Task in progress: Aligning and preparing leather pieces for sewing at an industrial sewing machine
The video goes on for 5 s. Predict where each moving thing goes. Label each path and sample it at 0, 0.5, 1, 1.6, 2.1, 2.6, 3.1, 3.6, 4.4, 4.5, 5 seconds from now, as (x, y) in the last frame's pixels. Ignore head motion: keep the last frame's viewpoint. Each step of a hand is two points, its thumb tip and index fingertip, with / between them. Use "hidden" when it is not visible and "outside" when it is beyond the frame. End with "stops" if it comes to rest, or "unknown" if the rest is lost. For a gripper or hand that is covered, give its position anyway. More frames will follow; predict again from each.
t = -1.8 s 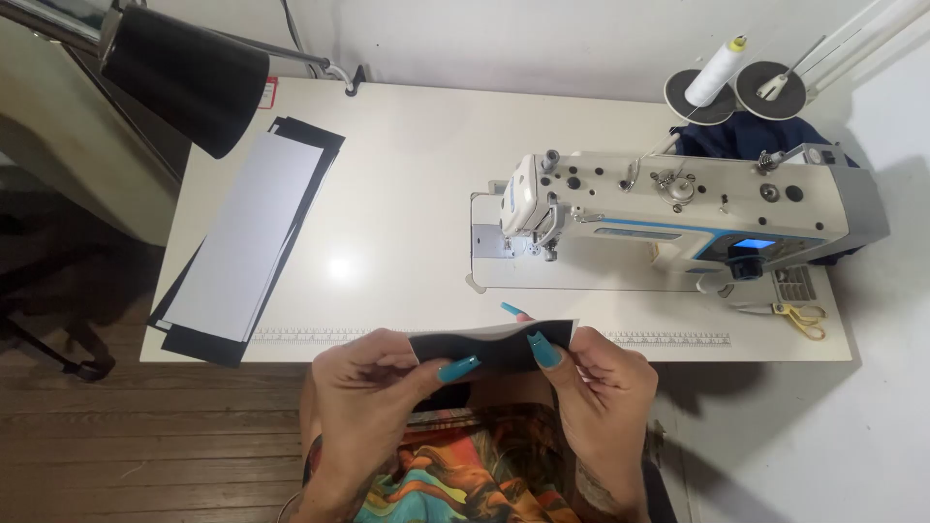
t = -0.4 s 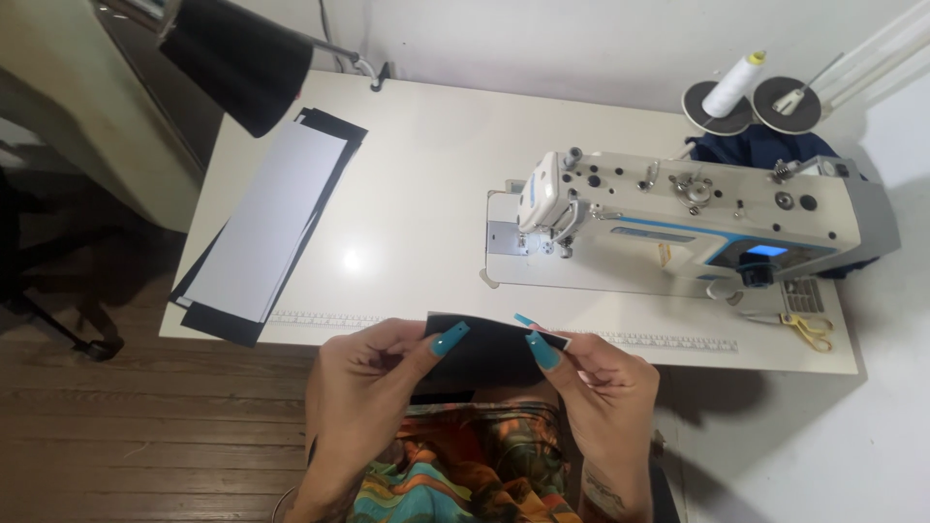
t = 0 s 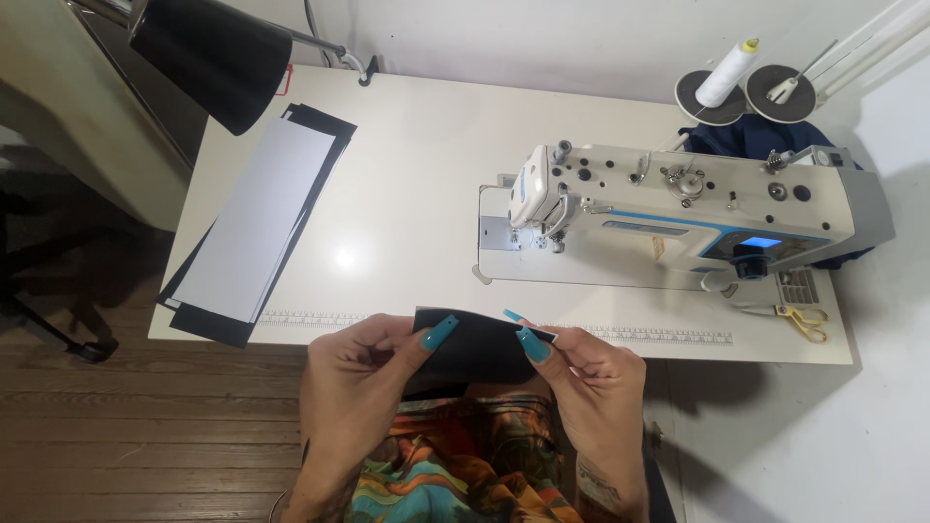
layered black and light grey leather strips: (478, 346) (483, 350) (482, 359) (496, 375) (501, 379) (533, 429) (541, 413) (439, 307) (430, 305) (428, 301) (429, 291)
left hand: (434, 332)/(438, 325) (440, 344)/(435, 329) (435, 346)/(434, 337) (449, 362)/(461, 357) (454, 371)/(467, 352) (518, 384)/(521, 396) (486, 430)/(479, 443) (339, 277)/(330, 271) (322, 297)/(309, 288) (323, 289)/(308, 280) (321, 263)/(310, 272)
right hand: (528, 344)/(525, 325) (529, 347)/(534, 321) (536, 350)/(534, 345) (553, 368)/(555, 343) (557, 375)/(562, 362) (538, 388)/(536, 386) (599, 346)/(593, 347) (574, 298)/(568, 306) (552, 290)/(552, 297) stops

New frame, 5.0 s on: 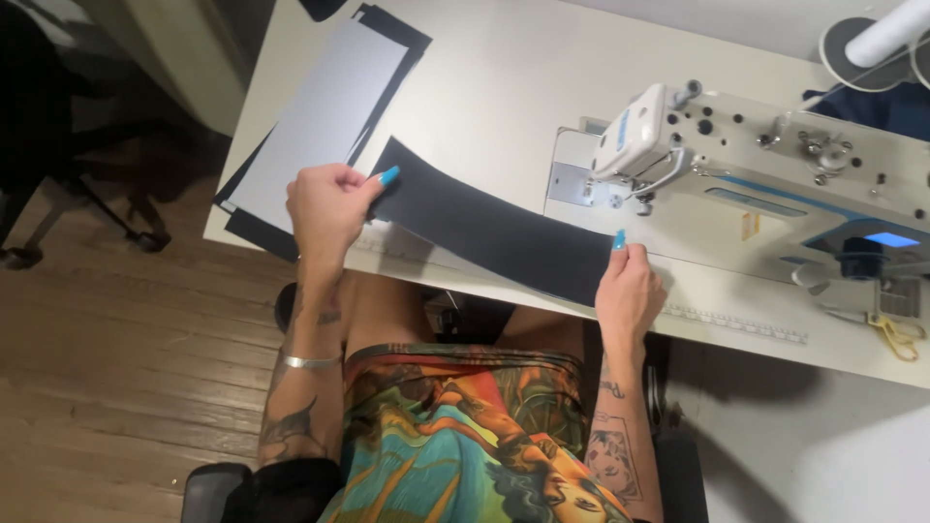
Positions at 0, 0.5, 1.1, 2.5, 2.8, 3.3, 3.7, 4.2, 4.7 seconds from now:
layered black and light grey leather strips: (490, 232) (490, 235) (489, 238) (588, 289) (594, 311) (595, 320) (601, 321) (614, 322) (613, 324)
left hand: (384, 183)/(371, 191) (371, 197)/(370, 202) (360, 207)/(360, 191) (562, 273)/(541, 302) (558, 286)/(548, 318) (550, 303)/(555, 313) (545, 308)/(552, 306) (566, 311)/(576, 309) (570, 311)/(585, 303)
right hand: (624, 247)/(621, 259) (628, 246)/(620, 258) (623, 250)/(621, 258) (666, 296)/(634, 314) (641, 314)/(626, 345) (648, 318)/(641, 310) (661, 320)/(658, 331) (666, 327)/(678, 382) (664, 330)/(658, 318)

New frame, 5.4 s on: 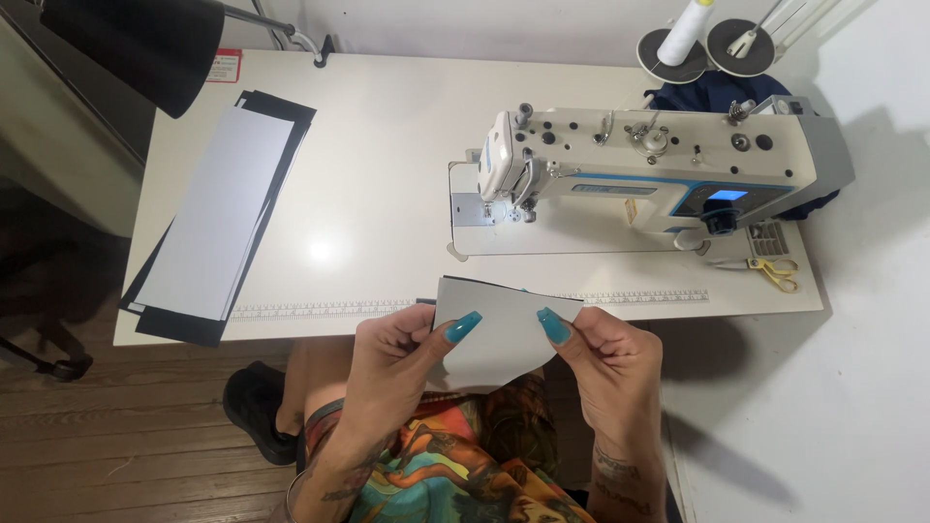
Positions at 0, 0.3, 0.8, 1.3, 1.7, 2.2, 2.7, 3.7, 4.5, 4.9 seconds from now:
layered black and light grey leather strips: (503, 334) (505, 328) (504, 336) (512, 383) (496, 368) (376, 276) (379, 266) (376, 281) (375, 287) (386, 299)
left hand: (460, 322)/(474, 332) (462, 325)/(464, 348) (463, 330)/(476, 337) (491, 338)/(496, 358) (429, 383)/(403, 386) (305, 258)/(300, 254) (357, 249)/(335, 200) (434, 326)/(432, 286) (468, 277)/(465, 243) (433, 240)/(426, 191)
right hand: (550, 326)/(549, 331) (551, 323)/(551, 344) (558, 322)/(550, 341) (529, 329)/(527, 305) (601, 273)/(598, 270) (499, 260)/(497, 261) (496, 261)/(497, 259) (385, 250)/(397, 209) (473, 252)/(479, 236) (537, 285)/(538, 265)

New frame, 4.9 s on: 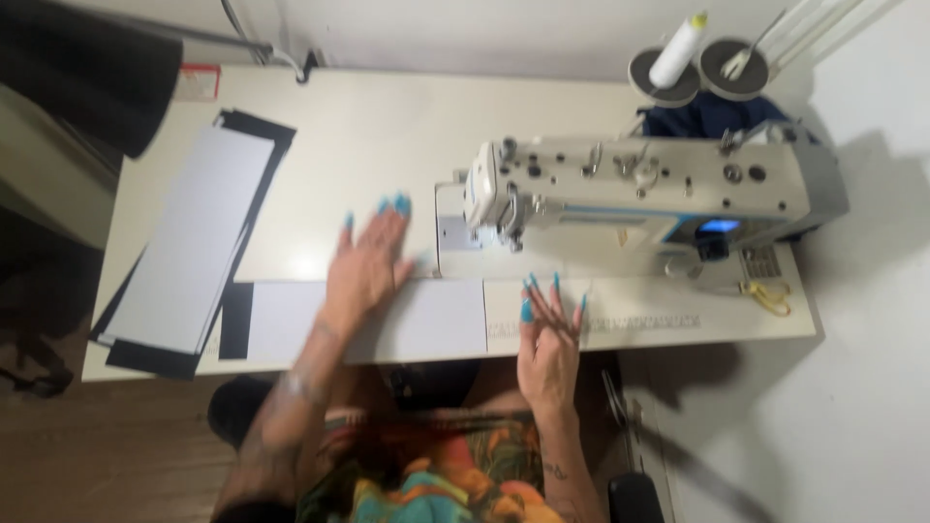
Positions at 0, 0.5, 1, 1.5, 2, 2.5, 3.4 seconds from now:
layered black and light grey leather strips: (359, 321) (359, 321) (359, 321) (359, 321) (355, 322) (354, 304) (367, 243)
left hand: (416, 259)/(409, 208) (430, 290)/(435, 245) (406, 223)/(418, 192) (399, 272)/(393, 224) (439, 357)/(441, 310) (462, 323)/(466, 284) (457, 281)/(460, 242)
right hand: (523, 309)/(524, 286) (479, 383)/(485, 349) (520, 410)/(521, 375) (503, 405)/(511, 362) (525, 379)/(515, 339) (506, 377)/(478, 343) (502, 334)/(480, 293)

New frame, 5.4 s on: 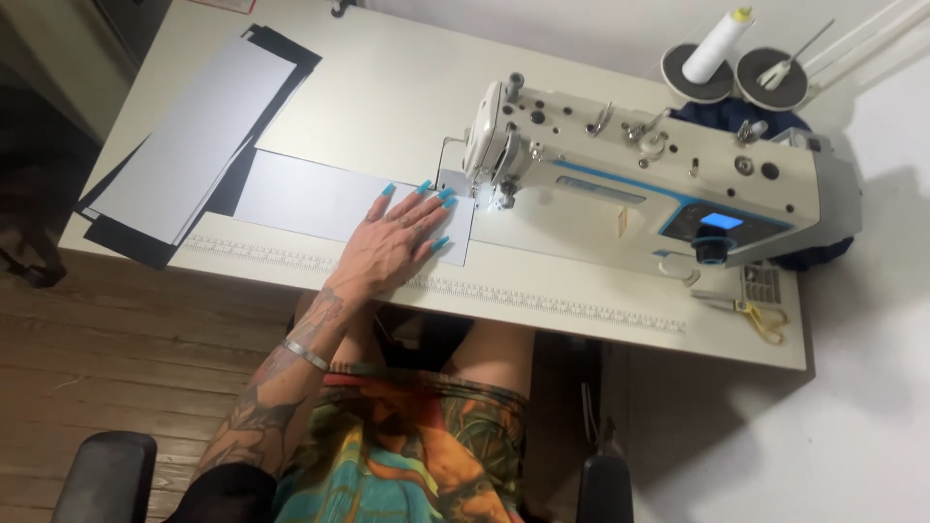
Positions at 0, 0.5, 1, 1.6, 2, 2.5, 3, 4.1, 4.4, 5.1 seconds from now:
layered black and light grey leather strips: (336, 206) (339, 210) (341, 210) (348, 207) (347, 203) (348, 210) (346, 202) (348, 204) (348, 205) (356, 195)
left hand: (443, 244)/(450, 211) (446, 245)/(453, 211) (448, 244)/(454, 212) (454, 243)/(462, 211) (460, 235)/(465, 197) (445, 247)/(452, 207) (444, 243)/(455, 206) (447, 244)/(454, 209) (447, 242)/(453, 207) (448, 236)/(457, 201)

